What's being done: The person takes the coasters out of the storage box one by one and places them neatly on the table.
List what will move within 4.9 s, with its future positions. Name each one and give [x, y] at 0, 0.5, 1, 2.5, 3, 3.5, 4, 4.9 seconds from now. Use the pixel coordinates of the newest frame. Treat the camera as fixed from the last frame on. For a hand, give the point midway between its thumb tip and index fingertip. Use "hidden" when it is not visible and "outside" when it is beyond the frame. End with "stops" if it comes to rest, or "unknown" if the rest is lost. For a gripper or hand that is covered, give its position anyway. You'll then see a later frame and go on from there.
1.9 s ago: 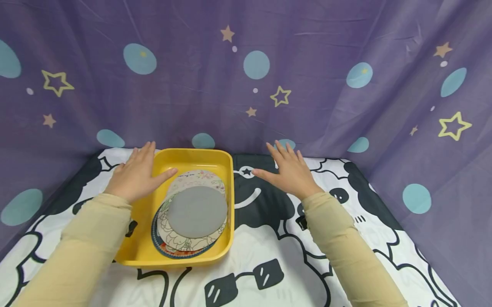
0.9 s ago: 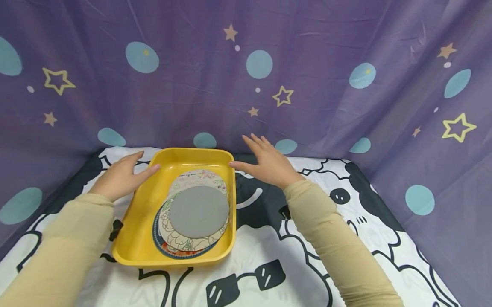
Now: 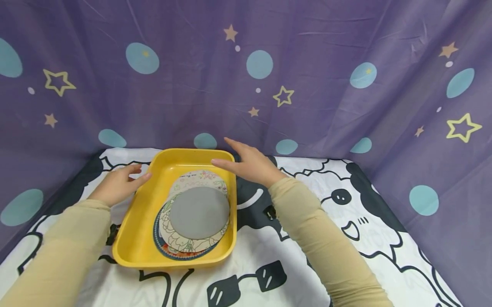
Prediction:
left hand: [141, 171] [139, 181] [139, 184] stops
right hand: [214, 150] [208, 152] [202, 157] [191, 158] [188, 160] [189, 166] [185, 172] [191, 187]

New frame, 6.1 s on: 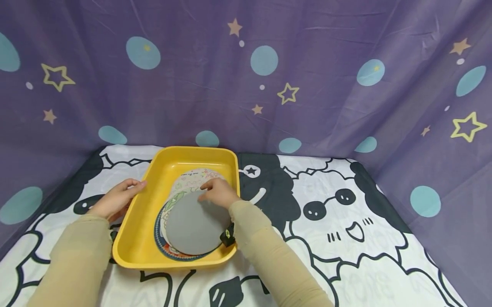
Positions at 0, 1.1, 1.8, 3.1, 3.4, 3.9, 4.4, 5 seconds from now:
gray round coaster: [198, 222] [198, 222] [197, 222] [197, 224] [200, 219] [209, 213] [213, 212] [214, 210]
right hand: [193, 194] [195, 199] [194, 199] [188, 198] [196, 197] [213, 193] [221, 193] [225, 193]

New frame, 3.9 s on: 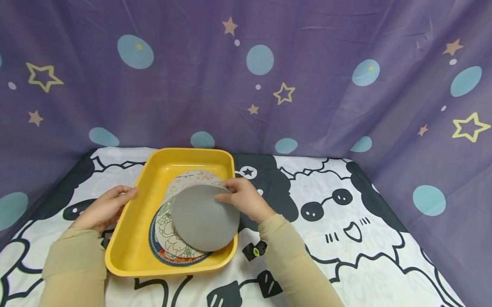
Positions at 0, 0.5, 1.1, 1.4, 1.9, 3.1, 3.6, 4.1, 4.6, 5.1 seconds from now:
gray round coaster: [205, 217] [209, 215] [210, 214] [212, 210] [221, 205] [243, 179] [254, 174] [263, 173] [268, 174] [269, 176]
right hand: [209, 196] [218, 196] [221, 195] [223, 193] [233, 191] [257, 178] [268, 175] [275, 175] [279, 177] [280, 179]

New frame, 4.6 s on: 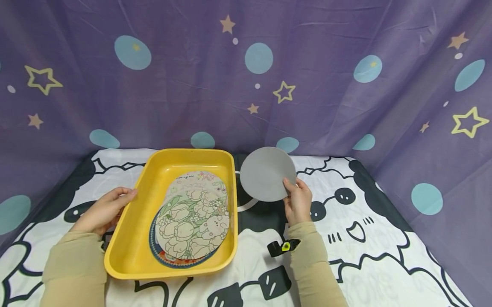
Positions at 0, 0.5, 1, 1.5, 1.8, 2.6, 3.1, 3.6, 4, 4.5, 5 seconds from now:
gray round coaster: [268, 174] [270, 176] [270, 177] [270, 179] [269, 180] [266, 183] [266, 185] [267, 187] [267, 189] stops
right hand: [280, 177] [281, 179] [281, 180] [281, 180] [280, 182] [276, 184] [276, 186] stops

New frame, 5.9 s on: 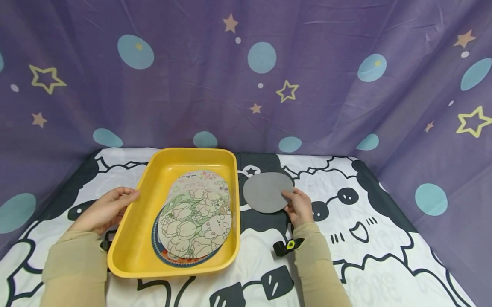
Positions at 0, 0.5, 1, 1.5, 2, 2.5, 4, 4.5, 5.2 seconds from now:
right hand: [277, 190] [281, 190] [281, 190] [286, 189] [289, 187] [291, 185] [286, 176] stops

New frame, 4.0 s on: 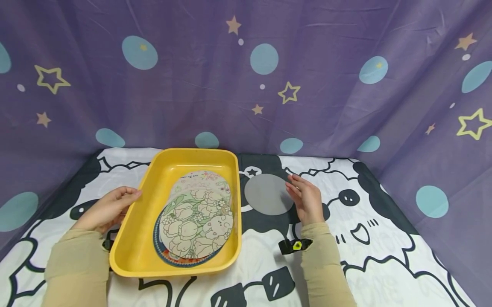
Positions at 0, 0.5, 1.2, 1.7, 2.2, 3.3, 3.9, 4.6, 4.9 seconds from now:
right hand: [287, 177] [286, 176] [286, 175] [285, 175] [283, 173] [278, 170] [271, 170] [254, 169] [248, 166]

